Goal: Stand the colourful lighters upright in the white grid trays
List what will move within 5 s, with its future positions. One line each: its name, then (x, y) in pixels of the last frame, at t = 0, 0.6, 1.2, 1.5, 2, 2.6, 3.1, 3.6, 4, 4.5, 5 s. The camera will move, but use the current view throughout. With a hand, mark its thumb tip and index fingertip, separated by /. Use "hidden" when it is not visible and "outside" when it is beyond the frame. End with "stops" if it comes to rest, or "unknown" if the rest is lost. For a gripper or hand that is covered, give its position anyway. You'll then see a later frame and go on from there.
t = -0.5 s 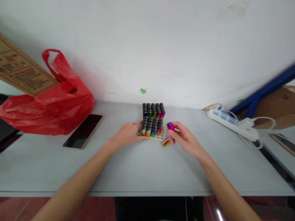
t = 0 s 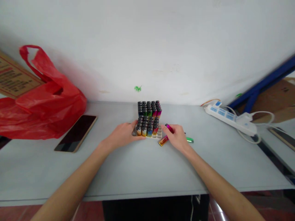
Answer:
magenta and gold lighter: (169, 128) (167, 130) (165, 129) (168, 132) (155, 134) stops
magenta and gold lighter: (164, 141) (164, 141) (164, 141) (164, 141) (164, 141) (171, 126) (171, 121) (174, 126) (174, 126) (173, 129) (169, 123)
right hand: (161, 125)/(170, 136) (158, 127)/(165, 138) (159, 129)/(160, 133) (158, 131)/(164, 138) (157, 137)/(159, 136) (168, 130)/(169, 128) (168, 119)/(167, 125) (167, 123)/(173, 132) (166, 122)/(173, 132) (166, 127)/(172, 135) (166, 123)/(165, 127)

